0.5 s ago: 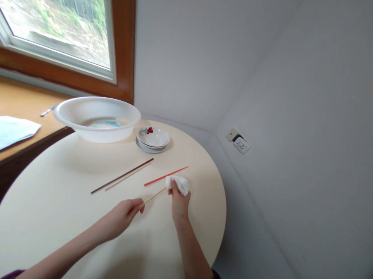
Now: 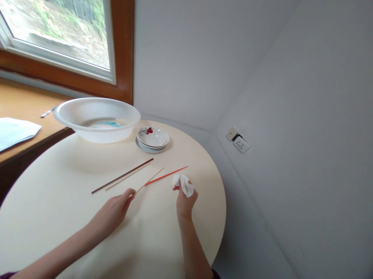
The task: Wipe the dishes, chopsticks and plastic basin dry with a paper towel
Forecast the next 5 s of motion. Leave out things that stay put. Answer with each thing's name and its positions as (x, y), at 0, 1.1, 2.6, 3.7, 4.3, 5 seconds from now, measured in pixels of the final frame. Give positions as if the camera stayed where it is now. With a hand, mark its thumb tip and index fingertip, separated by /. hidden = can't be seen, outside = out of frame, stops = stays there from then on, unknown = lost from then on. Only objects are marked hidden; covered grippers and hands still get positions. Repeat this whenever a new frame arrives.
white paper towel: (184, 184) (186, 182) (187, 184) (158, 198) (163, 191) (170, 188)
red chopstick: (166, 175) (166, 175) (166, 187) (128, 167) (155, 170) (153, 197)
light wooden chopstick: (143, 186) (133, 178) stops
left hand: (134, 196)/(136, 198) (150, 184)/(149, 181) (143, 191)/(133, 199) (144, 177)/(145, 179) (140, 184)/(136, 192) (137, 211)/(127, 221)
right hand: (180, 180)/(177, 183) (181, 178)/(181, 179) (181, 179)/(183, 178) (152, 196)/(148, 200) (153, 191)/(154, 189) (161, 186)/(164, 187)

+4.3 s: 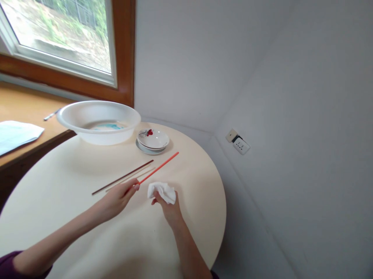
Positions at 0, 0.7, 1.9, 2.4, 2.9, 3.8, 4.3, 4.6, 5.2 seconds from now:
white paper towel: (162, 192) (170, 189) (179, 184) (148, 192) (151, 193) (185, 186) (183, 189) (182, 189) (177, 190)
red chopstick: (154, 171) (152, 198) (148, 194) (150, 190) (151, 198) (138, 186) (137, 181) stops
left hand: (140, 185)/(136, 193) (136, 212)/(126, 222) (126, 211)/(125, 221) (135, 208)/(134, 218) (138, 218)/(131, 231) (119, 196)/(120, 205) (122, 188)/(123, 189) (124, 187)/(122, 187) (126, 184)/(128, 182)
right hand: (153, 192)/(153, 190) (160, 187)/(163, 188) (173, 180)/(173, 184) (168, 189)/(150, 188) (150, 191)/(146, 196) (181, 186)/(184, 191) (180, 185)/(181, 193) (180, 185)/(179, 192) (175, 187)/(176, 194)

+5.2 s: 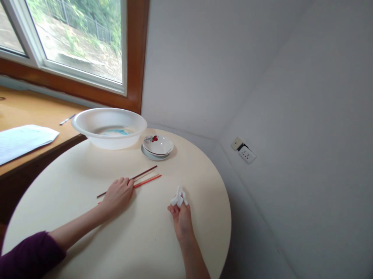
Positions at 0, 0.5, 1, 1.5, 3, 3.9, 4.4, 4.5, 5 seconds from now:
white paper towel: (180, 198) (177, 198) (177, 198) (175, 199) (149, 224) (190, 220) (205, 218) stops
red chopstick: (138, 185) (135, 185) (136, 184) (134, 181) (125, 195) (132, 191) (142, 204) (139, 199) (129, 187)
dark brown chopstick: (128, 181) (128, 181) (128, 181) (127, 179) (123, 191) (129, 188) (137, 205) (136, 202) (129, 191)
left hand: (129, 189)/(131, 187) (129, 186)/(129, 186) (129, 186)/(130, 185) (130, 181)/(130, 175) (141, 214)/(139, 215) (126, 197)/(126, 192) (131, 223)/(136, 217) (132, 231)/(138, 226) (128, 233)/(127, 244)
right hand: (177, 195)/(178, 202) (177, 194)/(177, 201) (176, 194)/(176, 200) (175, 194)/(173, 201) (157, 214)/(161, 200) (189, 202)/(186, 201) (136, 188)/(146, 182) (130, 191)/(136, 184) (126, 190)/(121, 189)

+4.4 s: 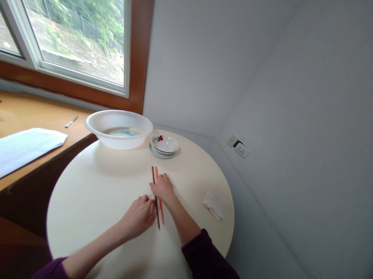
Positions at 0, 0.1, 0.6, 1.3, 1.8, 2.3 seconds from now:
red chopstick: (160, 195) (155, 192) (146, 182) (200, 168) stops
dark brown chopstick: (156, 197) (153, 195) (146, 185) (201, 170) stops
left hand: (153, 211)/(155, 207) (155, 218)/(158, 214) (152, 219)/(152, 228) (147, 205)/(149, 210) (147, 201)/(148, 208) (146, 202)/(147, 206)
right hand: (151, 183)/(158, 177) (146, 186)/(150, 180) (143, 185)/(137, 185) (200, 170)/(194, 169) (206, 171)/(196, 165) (216, 193)/(206, 187)

